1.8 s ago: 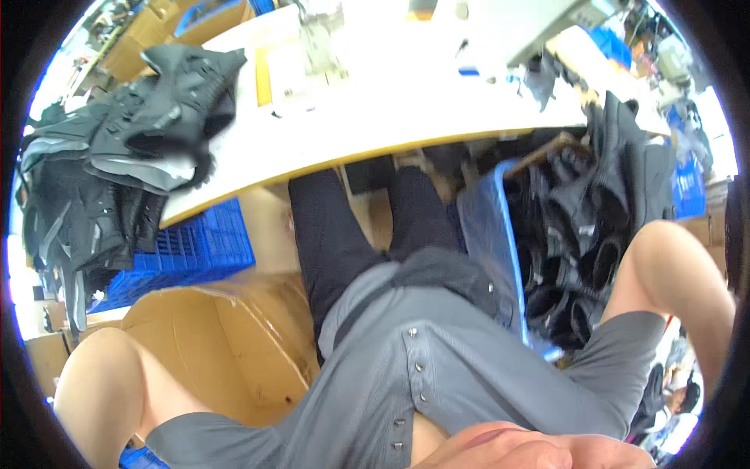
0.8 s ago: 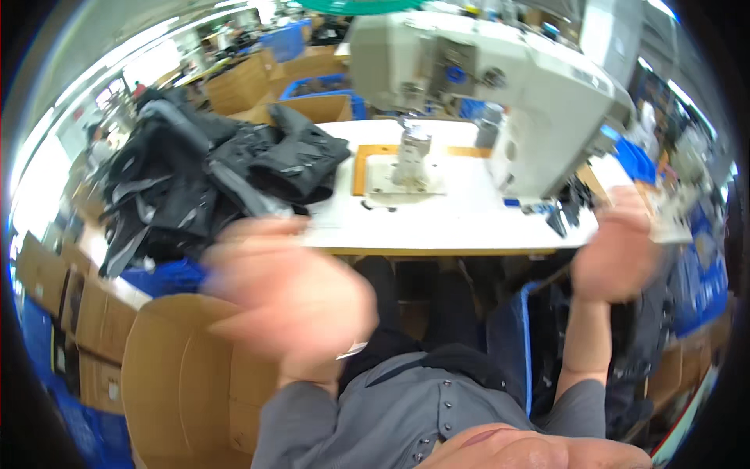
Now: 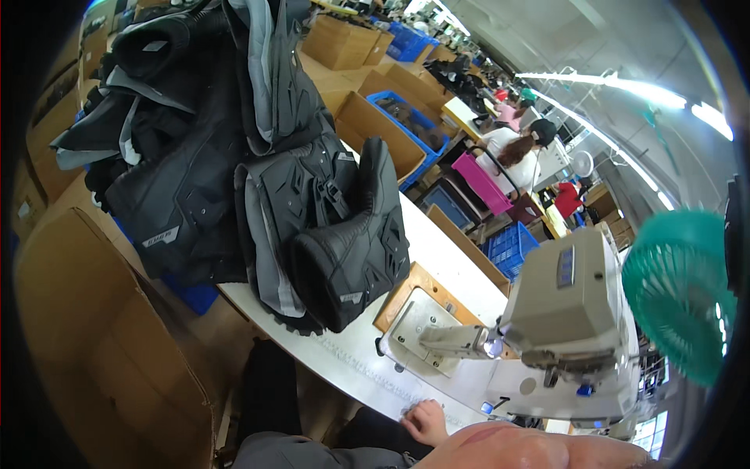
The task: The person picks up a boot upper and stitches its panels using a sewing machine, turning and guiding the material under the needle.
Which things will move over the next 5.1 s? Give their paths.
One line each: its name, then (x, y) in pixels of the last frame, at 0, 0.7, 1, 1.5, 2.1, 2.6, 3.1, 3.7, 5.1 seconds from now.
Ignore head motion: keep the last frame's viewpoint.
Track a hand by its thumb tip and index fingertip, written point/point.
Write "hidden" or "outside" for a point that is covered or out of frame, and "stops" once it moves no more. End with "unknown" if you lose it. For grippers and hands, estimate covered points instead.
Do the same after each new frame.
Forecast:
black boot upper with straps: (355, 252) (355, 252) (355, 252) (355, 252) (378, 248) (380, 346) (362, 425) (398, 443) (397, 443)
left hand: (368, 440)/(372, 437) (334, 421)/(338, 410) (325, 418)/(326, 407) (333, 347)/(326, 331) (355, 267)/(350, 242) (322, 376)/(316, 344) (333, 445)/(344, 407) (395, 427)/(405, 411) (389, 397)/(389, 393)
right hand: (402, 421)/(411, 420) (407, 408)/(415, 410) (410, 400)/(417, 403) (408, 408)/(415, 410) (414, 408)/(419, 409) (421, 397)/(421, 397) (434, 434)/(415, 413) (426, 463)/(420, 449) outside/(414, 462)

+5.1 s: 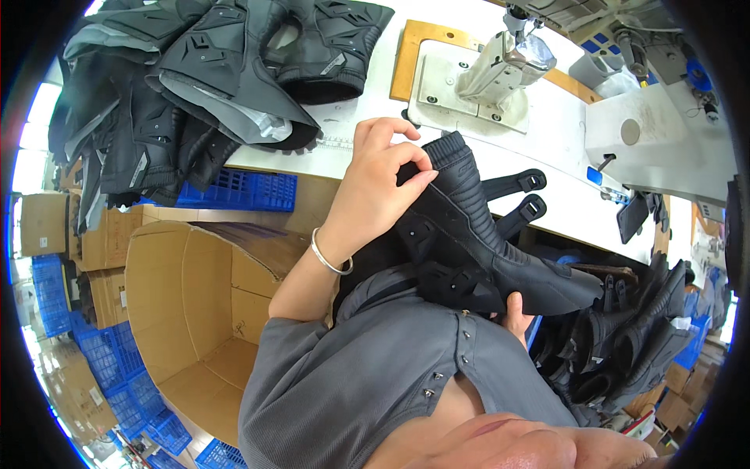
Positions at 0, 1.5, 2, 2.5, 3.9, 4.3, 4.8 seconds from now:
black boot upper with straps: (480, 246) (543, 261) (503, 222) (508, 226) (547, 239) (561, 224) (538, 237)
left hand: (426, 176)/(419, 169) (366, 214)/(403, 200) (420, 163)/(408, 197) (454, 207)/(457, 180) (470, 250)/(485, 206) (471, 234)/(481, 191) (442, 192)/(457, 188)
right hand: (514, 297)/(519, 271) (545, 201)/(544, 185) (504, 154)/(500, 144) (595, 287)/(585, 268) (582, 287)/(603, 281) (609, 264)/(627, 251) (610, 253)/(638, 223)

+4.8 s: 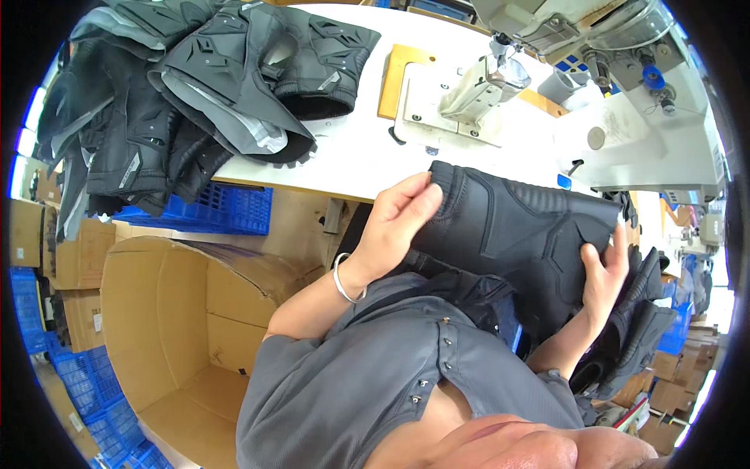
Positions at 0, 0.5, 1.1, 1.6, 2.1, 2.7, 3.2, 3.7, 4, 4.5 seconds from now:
black boot upper with straps: (521, 234) (505, 229) (494, 216) (491, 217) (493, 214) (495, 220) (494, 221) (495, 223) (478, 219) (474, 219)
left hand: (440, 194)/(451, 191) (417, 172)/(438, 172) (426, 211)/(425, 190) (427, 208)/(429, 192) (418, 199)/(423, 193) (409, 197)/(413, 191) (403, 195)/(409, 190) (412, 183)/(407, 199) (405, 170)/(394, 196) (401, 170)/(391, 195)
right hand: (587, 244)/(610, 215) (559, 226)/(571, 203) (542, 211)/(539, 204) (543, 213)/(540, 203) (543, 212)/(540, 204) (547, 211)/(539, 204) (547, 218)/(540, 207) (540, 219)/(536, 208) (592, 220)/(606, 215) (586, 222)/(609, 224)

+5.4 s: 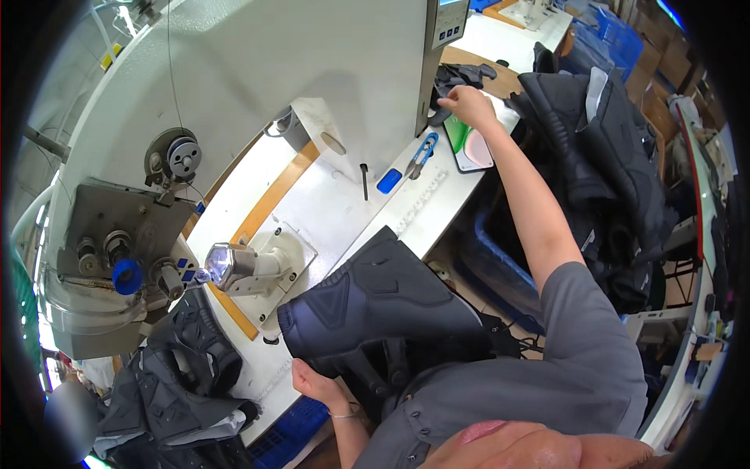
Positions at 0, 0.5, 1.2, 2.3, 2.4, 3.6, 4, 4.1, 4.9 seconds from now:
black boot upper with straps: (373, 305) (373, 305) (382, 307) (346, 327) (346, 325) (352, 342) hidden hidden hidden
left hand: (294, 360)/(311, 374) (293, 363)/(311, 376) (298, 355)/(297, 348) (370, 363)/(371, 366) (360, 373)/(362, 374) (459, 274)/(446, 274) (461, 277)/(451, 281) (462, 280)/(451, 285) (441, 281)/(428, 279)
right hand: (442, 104)/(452, 96) (460, 72)/(458, 70) (456, 279)/(447, 267) (289, 335)/(263, 325) (291, 329)/(268, 319) (277, 330)/(282, 319) unknown

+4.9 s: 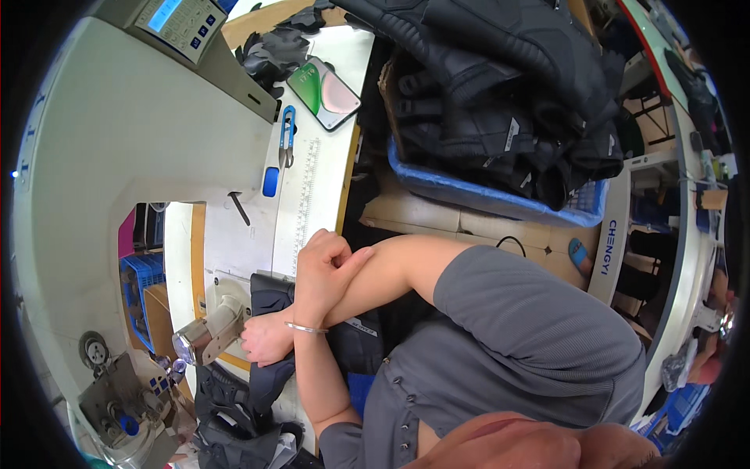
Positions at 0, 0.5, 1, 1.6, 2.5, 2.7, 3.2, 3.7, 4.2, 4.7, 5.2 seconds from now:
black boot upper with straps: hidden hidden hidden hidden (326, 339) (328, 338) (316, 331) (313, 325) (307, 316) (289, 334) (282, 322)
left hand: (363, 253)/(350, 258) (359, 250)/(350, 252) (367, 242)/(358, 243) (358, 258)/(351, 255) (265, 349)/(248, 344) (265, 349)/(243, 349) (264, 335)/(265, 334) (265, 328)/(279, 325) (253, 344)/(270, 340) (264, 355)/(281, 342) (257, 345)/(274, 334)

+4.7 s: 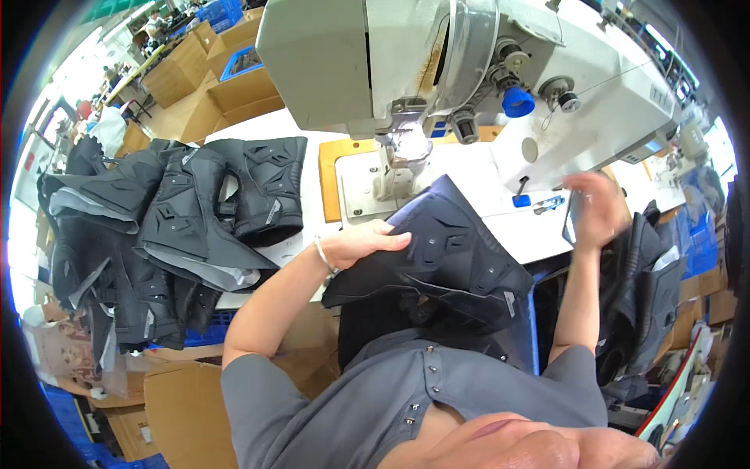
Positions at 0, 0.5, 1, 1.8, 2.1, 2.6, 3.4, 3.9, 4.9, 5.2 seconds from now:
black boot upper with straps: (443, 258) (444, 247) (458, 237) (469, 190) (431, 173) (429, 177) (429, 177) (422, 179) stops
left hand: (407, 237)/(414, 249) (407, 224)/(414, 238) (423, 215)/(432, 228) (414, 164)/(428, 173) (365, 159)/(385, 164) (373, 182)/(384, 178) (366, 170)/(375, 175) (372, 162)/(352, 175) (362, 163)/(344, 164) (376, 165)/(353, 167)
right hand: (587, 177)/(576, 173) (679, 118)/(666, 121) (613, 208)/(618, 193) (545, 183)/(558, 146) (503, 145)/(512, 122) (496, 153)/(509, 120) (497, 153)/(509, 121) (488, 162)/(511, 122) (485, 168)/(505, 128) (484, 173)/(508, 132)

